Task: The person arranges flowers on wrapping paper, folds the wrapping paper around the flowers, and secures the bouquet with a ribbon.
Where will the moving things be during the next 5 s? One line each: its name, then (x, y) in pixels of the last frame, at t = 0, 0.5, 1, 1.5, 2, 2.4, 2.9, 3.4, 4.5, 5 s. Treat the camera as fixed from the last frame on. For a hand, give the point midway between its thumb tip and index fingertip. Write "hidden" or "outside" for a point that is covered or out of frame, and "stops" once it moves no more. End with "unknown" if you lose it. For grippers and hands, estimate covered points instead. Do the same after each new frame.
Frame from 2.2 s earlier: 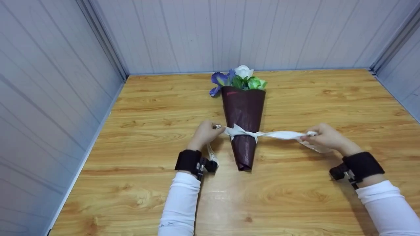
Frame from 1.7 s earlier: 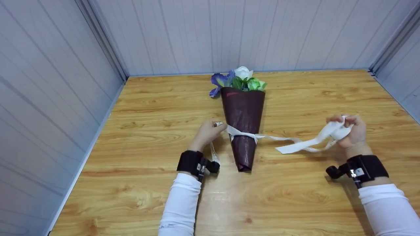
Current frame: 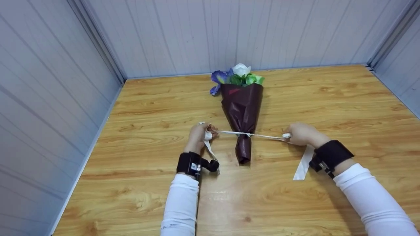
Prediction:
left hand: (208, 124) (191, 123) (213, 122) (224, 141) (232, 131) (237, 125) (238, 122) (237, 121) (237, 117) (237, 117)
right hand: (283, 139) (290, 137) (299, 123) (279, 139) (281, 140) (285, 141) (299, 122) (273, 95) (235, 113) (236, 113)

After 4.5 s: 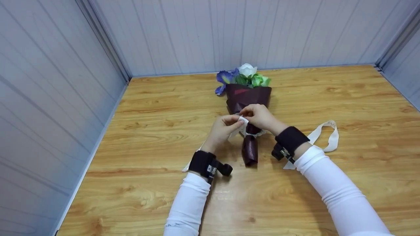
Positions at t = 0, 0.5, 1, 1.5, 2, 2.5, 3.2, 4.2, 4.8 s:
left hand: (242, 120) (241, 120) (243, 120) (240, 119) (234, 111) (224, 106) (168, 80) (232, 86) (297, 149)
right hand: (240, 115) (241, 115) (241, 112) (242, 118) (250, 121) (252, 121) (258, 123) (259, 119) (262, 119)

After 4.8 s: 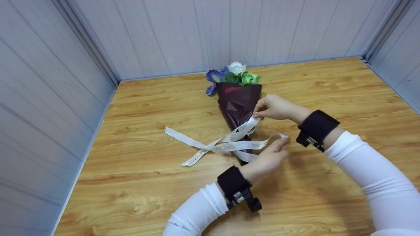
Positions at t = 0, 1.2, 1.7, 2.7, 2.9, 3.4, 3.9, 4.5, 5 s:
white printed ribbon: (242, 132) (247, 144) (242, 147) (237, 136) (237, 135) (240, 134) (245, 126) (246, 124) (246, 123)
left hand: (289, 145) (247, 117) (244, 116) (240, 116) (239, 115) (240, 115) (239, 115) (238, 116) (234, 115)
right hand: (253, 117) (246, 111) (231, 131) (234, 137) (236, 148) (240, 142) (248, 124) (250, 121) (254, 114)

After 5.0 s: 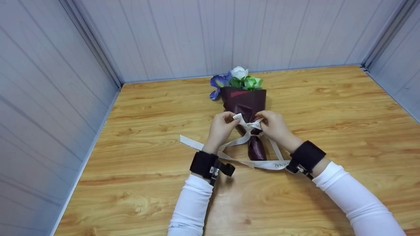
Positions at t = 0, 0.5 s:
right hand: (257, 118) (266, 121)

